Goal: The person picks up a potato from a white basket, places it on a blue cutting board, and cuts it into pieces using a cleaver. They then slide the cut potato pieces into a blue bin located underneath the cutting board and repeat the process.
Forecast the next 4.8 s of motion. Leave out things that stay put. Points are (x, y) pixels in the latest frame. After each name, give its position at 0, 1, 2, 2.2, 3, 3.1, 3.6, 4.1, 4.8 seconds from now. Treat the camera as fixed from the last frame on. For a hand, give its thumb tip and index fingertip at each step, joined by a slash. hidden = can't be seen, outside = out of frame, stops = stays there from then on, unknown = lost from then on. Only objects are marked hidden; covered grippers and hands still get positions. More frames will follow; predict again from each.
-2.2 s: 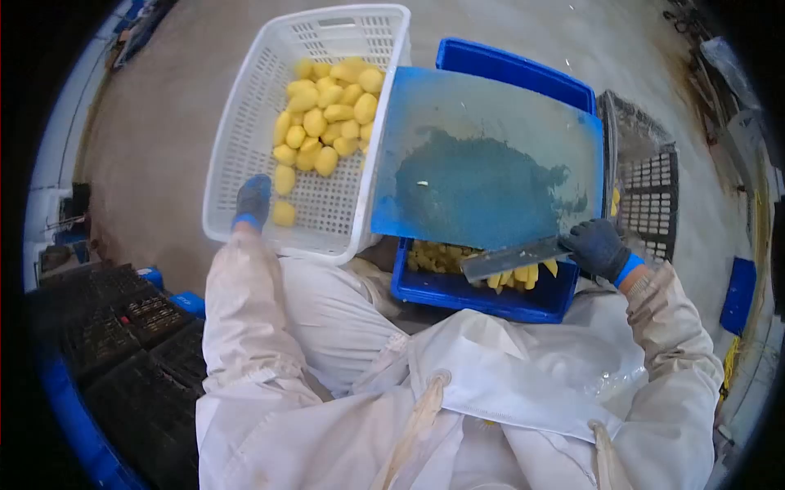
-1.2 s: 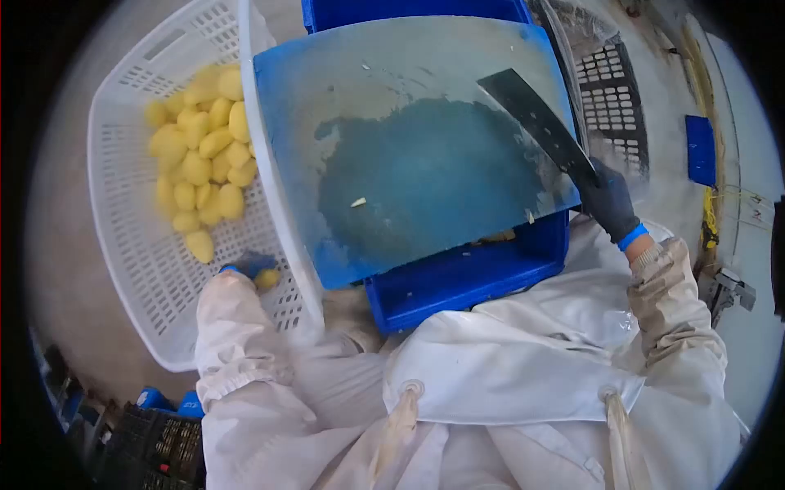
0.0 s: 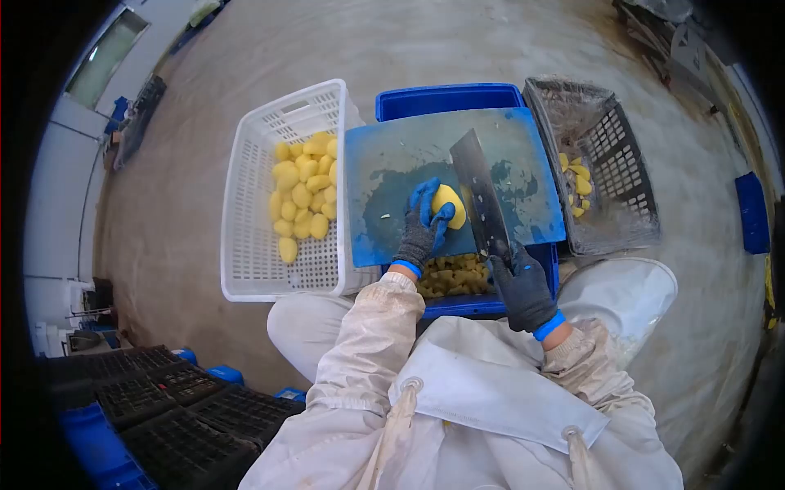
cleaver: (481, 196) (448, 180) (430, 176) (427, 179) (525, 184) (559, 182) (576, 186) (560, 195) (542, 221)
peeled potato: (448, 206) (436, 196) (439, 197) (429, 200) (421, 212) stops
peeled potato half: hidden hidden (506, 193) (506, 193) (506, 193) (518, 185) (525, 190) (508, 197) (513, 198)
left hand: (452, 209)/(435, 182) (435, 201)/(418, 177) (432, 204)/(420, 185) (428, 200)/(417, 180) (477, 206)/(475, 171) (490, 199)/(491, 160) (503, 203)/(513, 168) (494, 209)/(486, 196) (494, 180)/(485, 164)
right hand: (492, 262)/(495, 249) (466, 233)/(477, 223) (450, 224)/(456, 218) (439, 231)/(448, 223) (539, 250)/(542, 239) (560, 242)/(559, 239) (571, 235)/(570, 236) (563, 249)/(563, 243) (542, 279)/(545, 277)

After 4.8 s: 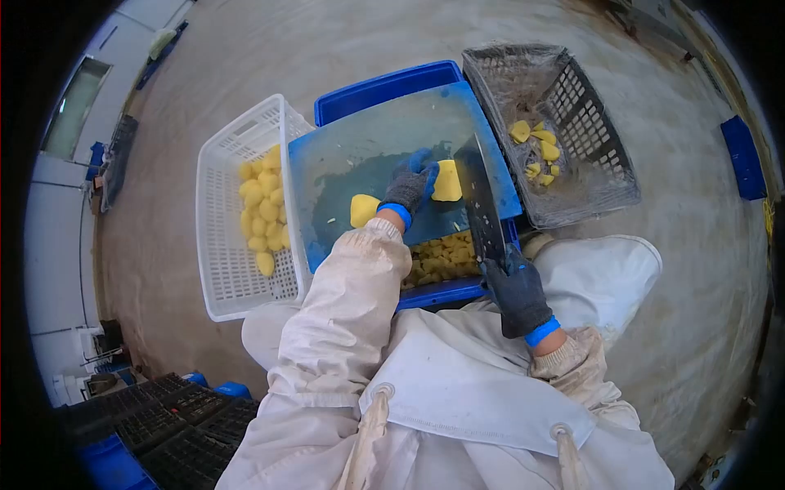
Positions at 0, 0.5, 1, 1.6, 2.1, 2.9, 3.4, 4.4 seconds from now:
cleaver: (480, 200) (467, 197) (465, 190) (444, 169) (461, 200) (475, 177) (456, 216) (445, 233)
left hand: (431, 165)/(421, 149) (435, 174)/(429, 167) (434, 170)/(429, 171) (430, 179)/(423, 179) (416, 185)/(417, 165) (418, 187)/(424, 163) (427, 209)/(420, 191) (417, 217)/(408, 206)
right hand: (487, 263)/(493, 259) (481, 260)/(487, 256) (483, 245)/(489, 232) (463, 216)/(468, 211) (487, 256)/(494, 249) (493, 245)/(493, 239) (481, 274)/(488, 273) (476, 288)/(484, 286)

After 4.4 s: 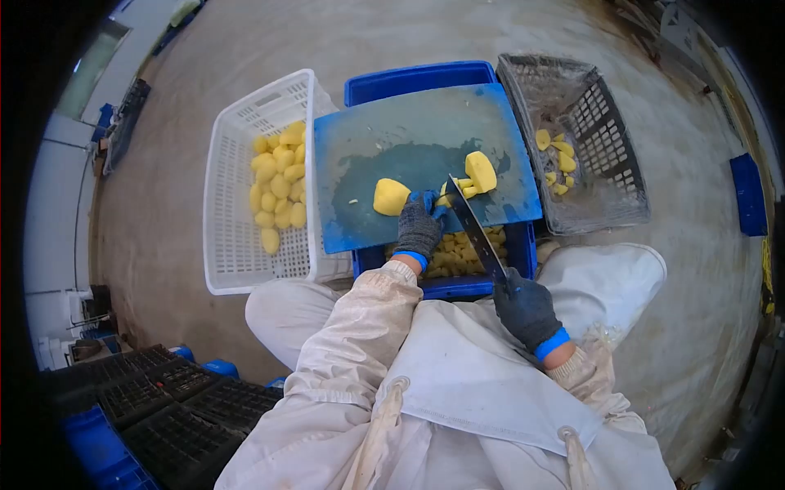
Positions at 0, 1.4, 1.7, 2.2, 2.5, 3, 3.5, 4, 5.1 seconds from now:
cleaver: (473, 227) (504, 181) (494, 176) (496, 192) (482, 193) (526, 173) (572, 188) (549, 180) (489, 201)
peeled potato half: (481, 171) (480, 172) (479, 171) (459, 182) (458, 183) (480, 176) (480, 176) (469, 188) (462, 190)
left hand: (443, 208)/(435, 196) (477, 170)/(463, 160) (479, 170)/(464, 158) (442, 185)/(433, 171) (457, 184)/(447, 173) (451, 193)/(458, 169) (522, 136)/(525, 118) (464, 196)/(468, 171) (460, 201)/(448, 177)
right hand: (499, 284)/(506, 283) (525, 236)/(531, 232) (510, 229)/(517, 226) (515, 250)/(522, 244) (507, 248)/(513, 243) (534, 239)/(533, 234) (561, 228)/(560, 231) (545, 230)/(542, 231) (509, 261)/(517, 259)

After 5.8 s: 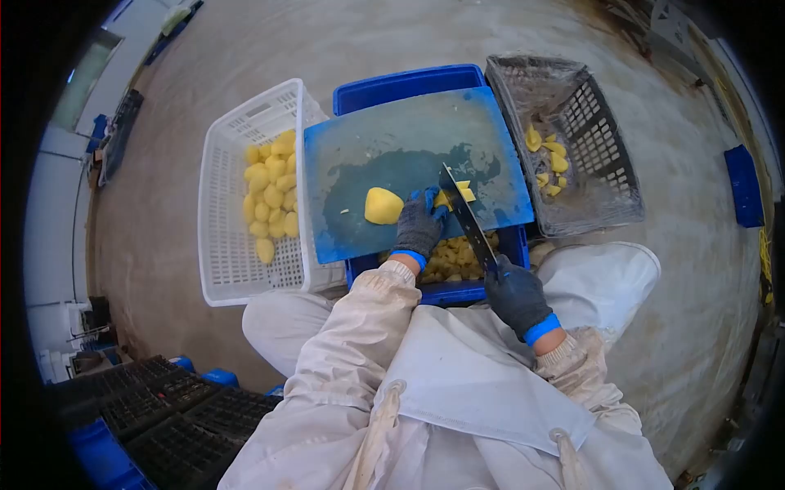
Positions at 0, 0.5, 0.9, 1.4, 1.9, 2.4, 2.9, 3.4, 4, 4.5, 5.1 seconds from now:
cleaver: (466, 217) (535, 187) (500, 193) (466, 197) (483, 196) (453, 211) (409, 209) (423, 200) (411, 199) (427, 199) (441, 192)
peeled potato: (384, 206) (384, 206) (387, 204) (412, 229) (394, 209) (387, 201) (382, 200) (388, 191) (385, 195) (381, 193) (367, 200)
left hand: (444, 209)/(434, 189) (456, 206)/(465, 169) (400, 215)/(374, 187) (402, 248)/(416, 210) (376, 223)/(394, 192) (380, 198)/(375, 194) (372, 203)/(366, 195) (377, 196)/(364, 187) (379, 199)/(369, 192) (389, 202)/(363, 163) (362, 217)/(360, 179)
right hand: (491, 273)/(498, 270) (537, 253)/(537, 247) (522, 257)/(520, 250) (491, 256)/(492, 248) (503, 257)/(502, 254) (479, 266)/(479, 261) (436, 262)/(443, 257) (450, 251)/(459, 244) (433, 246)/(442, 245) (452, 251)/(455, 242) (466, 249)/(466, 243)

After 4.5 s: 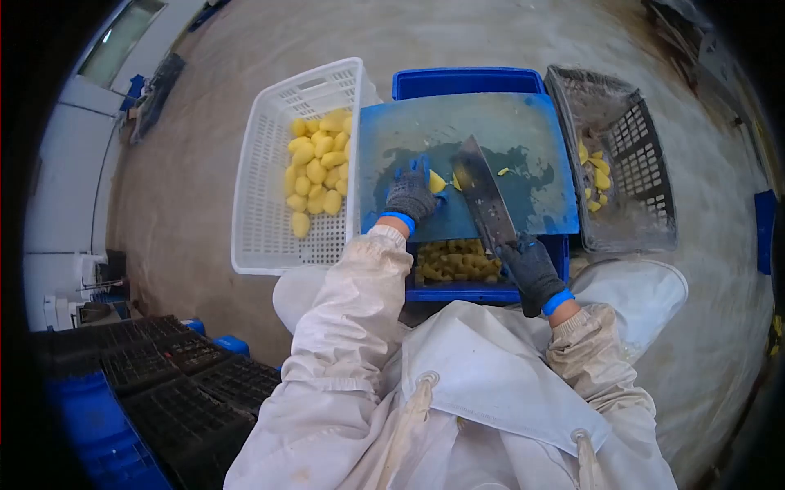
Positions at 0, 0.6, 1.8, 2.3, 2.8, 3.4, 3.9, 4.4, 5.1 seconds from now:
cleaver: (483, 196) (501, 190) (430, 183) (498, 186) (513, 201) (478, 214) (449, 214) (523, 205) (542, 215)
peeled potato: (434, 183) (418, 188) (421, 187) (404, 197) (413, 183) (421, 206) (421, 206) (419, 209) hidden
left hand: (444, 193)/(422, 150) (413, 204)/(415, 166) (414, 169)/(410, 166) (386, 196)/(386, 186) (413, 193)/(406, 168) (413, 226)/(399, 194) (419, 227)/(399, 195) (426, 227)/(408, 187) (462, 151)/(469, 145)
right hand: (502, 251)/(504, 242) (518, 250)/(517, 244) (460, 233)/(465, 226) (511, 251)/(511, 233) (524, 264)/(525, 254) (501, 270)/(505, 267) (475, 262)/(484, 260) (535, 270)/(535, 262) (539, 274)/(537, 273)

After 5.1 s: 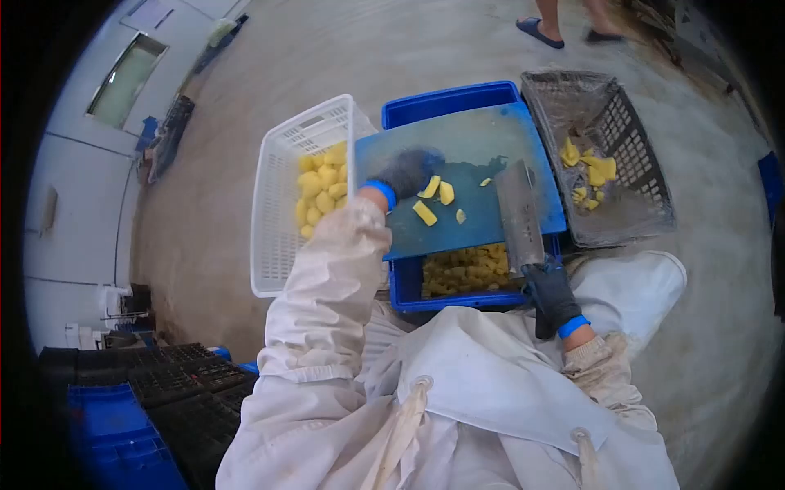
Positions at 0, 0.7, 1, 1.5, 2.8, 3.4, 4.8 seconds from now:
cleaver: (520, 216) (445, 237) (483, 220) (514, 208) (431, 234) (448, 224) (533, 204)
flat potato slice: (430, 186) (430, 186) (430, 186) (433, 179) (414, 233) (415, 231) hidden
potato strip: (424, 213) (421, 220) (432, 214) (459, 226) (459, 226) hidden hidden
left hand: (435, 168)/(442, 161) (420, 229)/(414, 216) (427, 222)/(424, 205) (431, 188)/(430, 171) (407, 237)/(402, 233) (404, 234)/(402, 213) (482, 235)/(479, 207)
right hand: (524, 272)/(523, 271) (470, 279)/(480, 278) (501, 276)/(503, 269) (526, 264)/(527, 263) (474, 270)/(479, 263) (479, 275)/(483, 269) (534, 265)/(533, 260)

